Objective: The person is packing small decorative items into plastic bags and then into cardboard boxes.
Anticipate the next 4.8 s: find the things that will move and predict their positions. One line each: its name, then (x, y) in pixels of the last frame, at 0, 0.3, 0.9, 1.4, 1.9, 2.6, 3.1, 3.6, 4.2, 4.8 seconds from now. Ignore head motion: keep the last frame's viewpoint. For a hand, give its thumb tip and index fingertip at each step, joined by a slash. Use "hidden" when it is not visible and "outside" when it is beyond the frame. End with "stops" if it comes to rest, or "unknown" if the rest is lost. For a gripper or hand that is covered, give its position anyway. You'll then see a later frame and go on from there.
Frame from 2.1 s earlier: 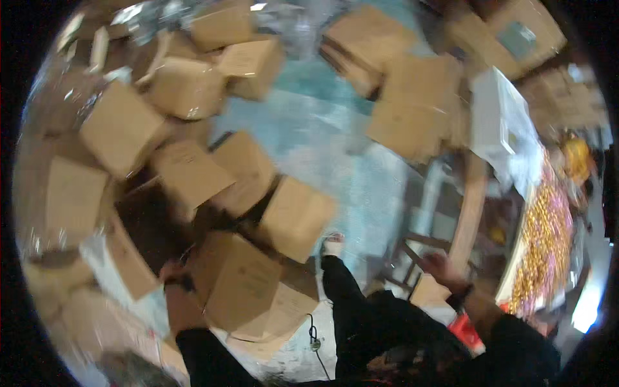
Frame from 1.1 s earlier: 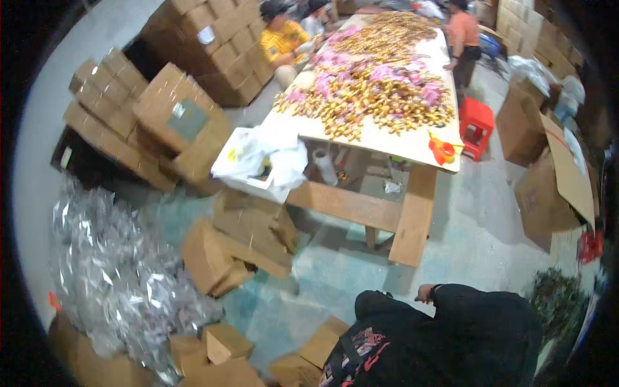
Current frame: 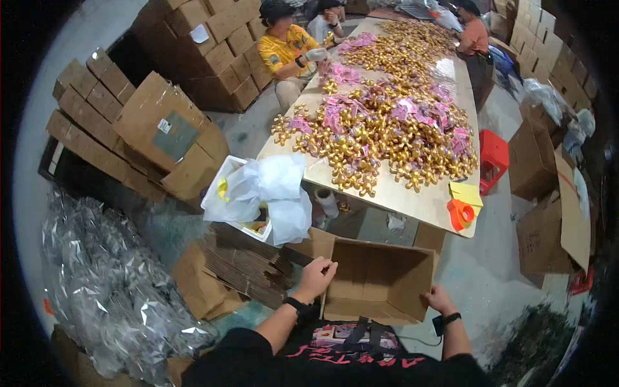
open cardboard box: (377, 281) (411, 270) (412, 282) (413, 288) (419, 280) (422, 264) (424, 264) (422, 267) (416, 281) (416, 279)
small bunch of gold ornaments with pink tags: hidden (337, 105) (342, 120) (336, 124) (328, 121) (345, 35) (424, 172) (414, 274) stops
large tangled bunch of gold ornaments with pink tags: hidden hidden hidden hidden hidden hidden hidden hidden (339, 130) (330, 104)
left hand: (337, 265)/(332, 269) (333, 236)/(332, 237) (335, 123)/(324, 112) (334, 121)/(329, 116) (323, 102)/(320, 104) outside (477, 140)/(470, 137) (421, 243)/(423, 233) (332, 133)/(335, 111) (325, 87)/(327, 83)
right hand: (424, 293)/(424, 289) (441, 298)/(441, 299) (442, 315)/(446, 316) (446, 313)/(454, 313) (453, 299)/(463, 299) (447, 278)/(456, 279) (446, 275)/(453, 278) (457, 280)/(457, 281) (434, 318)/(449, 327) (437, 308)/(437, 315)

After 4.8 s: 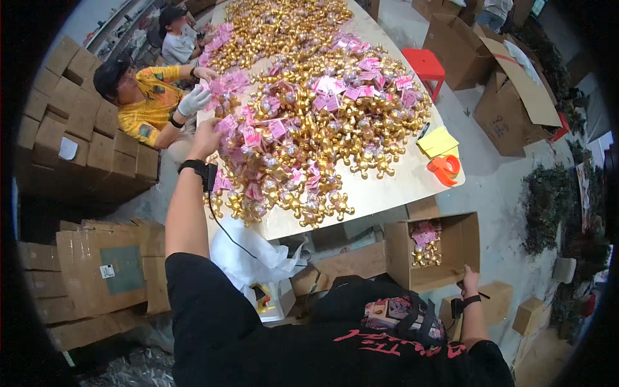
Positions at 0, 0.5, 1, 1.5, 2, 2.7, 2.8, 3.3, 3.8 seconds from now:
large tangled bunch of gold ornaments with pink tags: (242, 145) (226, 94) (240, 1) outside (317, 65) (396, 145) (394, 149) (401, 192) (400, 196)
left hand: (224, 130)/(222, 122) (176, 20)/(182, 11) unknown
right hand: (465, 264)/(467, 266) (454, 261)/(459, 261) (457, 264)/(463, 260) (405, 202)/(415, 176) (399, 89)/(395, 88) (526, 85)/(505, 85) (518, 104)/(497, 104) (479, 177)/(469, 175) (514, 208)/(506, 205)

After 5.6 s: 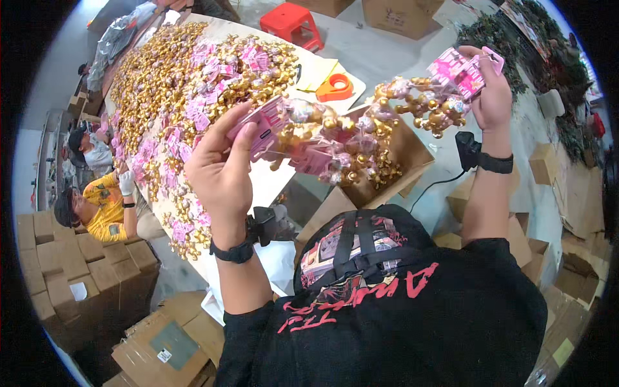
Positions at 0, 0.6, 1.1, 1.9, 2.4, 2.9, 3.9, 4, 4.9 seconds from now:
large tangled bunch of gold ornaments with pink tags: (348, 131) (289, 149) (258, 170) (205, 214) (189, 214) (201, 188) (227, 209) (228, 209) (273, 118)
left hand: (255, 124)/(247, 104) (177, 168)/(166, 152) (167, 164)/(155, 143) (119, 225)/(104, 206) (132, 246)/(124, 234) (210, 180)/(194, 171) (207, 182)/(207, 193) (212, 179)/(211, 190) (140, 196)/(143, 189)
right hand: (482, 55)/(463, 49) (502, 48)/(485, 41) (452, 63)/(431, 44) (263, 166)/(245, 153) (240, 111)/(217, 101) (214, 144)/(214, 100) (247, 176)/(242, 135) (241, 184)/(235, 144) (308, 42)/(315, 30)

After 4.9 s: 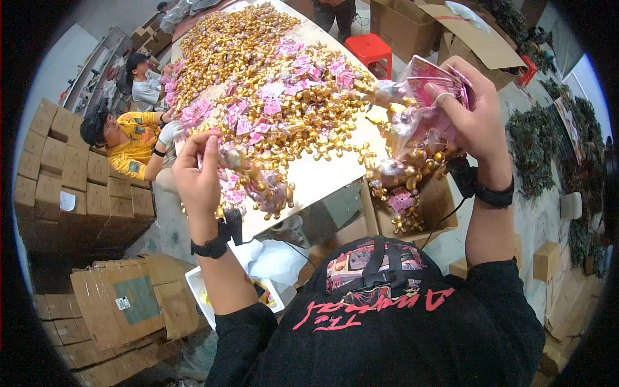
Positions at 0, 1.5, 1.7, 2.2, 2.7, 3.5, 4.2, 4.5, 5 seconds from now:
open cardboard box: (411, 203) (411, 203) (411, 203) (411, 203) (411, 203) (405, 206) (396, 207) (392, 206) (391, 210)
large tangled bunch of gold ornaments with pink tags: (406, 131) (411, 184) (419, 185) (366, 173) (400, 199) (399, 208) stops
left hand: (214, 138)/(219, 134) (406, 166)/(406, 147) (377, 163)/(377, 159) (338, 166)/(337, 157) (380, 202)/(379, 195) (369, 176)/(363, 181) (355, 161)/(353, 161) (367, 140)/(369, 132) (391, 218)/(382, 193)
right hand: (434, 90)/(439, 83) (422, 158)/(420, 141) (460, 162)/(459, 151) (478, 174)/(478, 167) (450, 191)/(455, 191) (440, 226)/(454, 217) (434, 231)/(448, 215) (435, 228)/(446, 213) (437, 227)/(445, 215)

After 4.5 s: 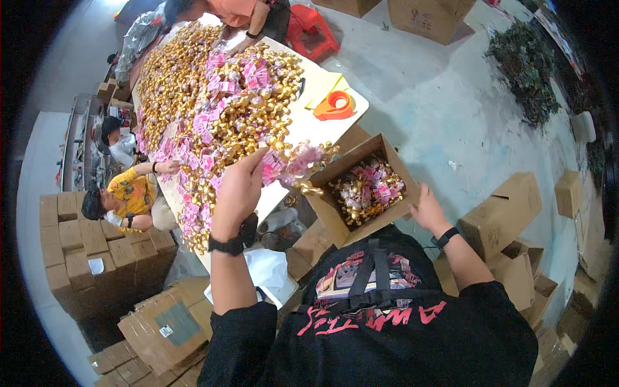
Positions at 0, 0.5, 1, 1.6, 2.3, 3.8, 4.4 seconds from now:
open cardboard box: (360, 191) (362, 193) (365, 193) (359, 203) (367, 194) stops
white foam wrapping sheet: (268, 271) (268, 271) (268, 271) (268, 271) (256, 274) (241, 282) (258, 282)
left hand: (260, 163)/(265, 149) (322, 230)/(307, 205) (201, 340)/(171, 322) (179, 369)/(157, 362) (262, 272)/(249, 262) (259, 295)/(218, 274) (193, 252)/(186, 239)
right hand: (411, 206)/(423, 186) (414, 204)/(423, 188) (412, 189)/(421, 177) (364, 193)/(372, 185) (295, 267)/(308, 260) (193, 348)/(218, 327) (340, 365)/(328, 349)

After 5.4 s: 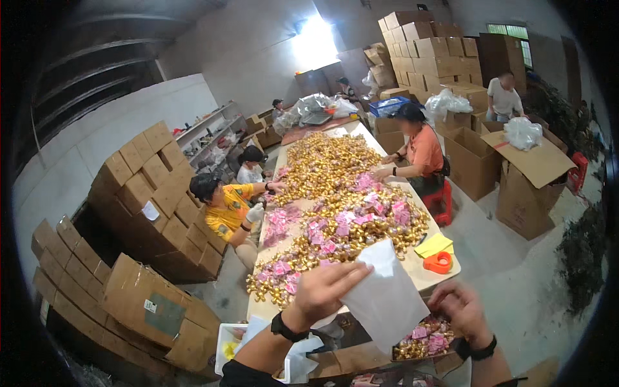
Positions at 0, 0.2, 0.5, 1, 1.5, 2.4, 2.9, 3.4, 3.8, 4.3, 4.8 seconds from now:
white foam wrapping sheet: (382, 295) (395, 311) (419, 332) (436, 316) (456, 316) (426, 330) (434, 323) (429, 329) (424, 338) (421, 340) (420, 330)
left hand: (350, 281)/(366, 264) (392, 327)/(408, 316) (386, 349)/(399, 334) (398, 352)/(422, 334) (370, 364)/(349, 320) (389, 330)/(387, 334) (401, 322)/(396, 323) (401, 335)/(397, 324) (414, 344)/(413, 328) (416, 344)/(407, 325) (309, 305)/(307, 306)
right hand: (441, 299)/(436, 293) (426, 305)/(422, 307) (443, 316)/(437, 317) (424, 349)/(433, 310) (510, 277)/(511, 274) (461, 321)/(477, 306) (416, 336)/(435, 309) (422, 335)/(439, 315) (419, 334)/(427, 322) (416, 342)/(431, 327) (438, 337)/(443, 330)

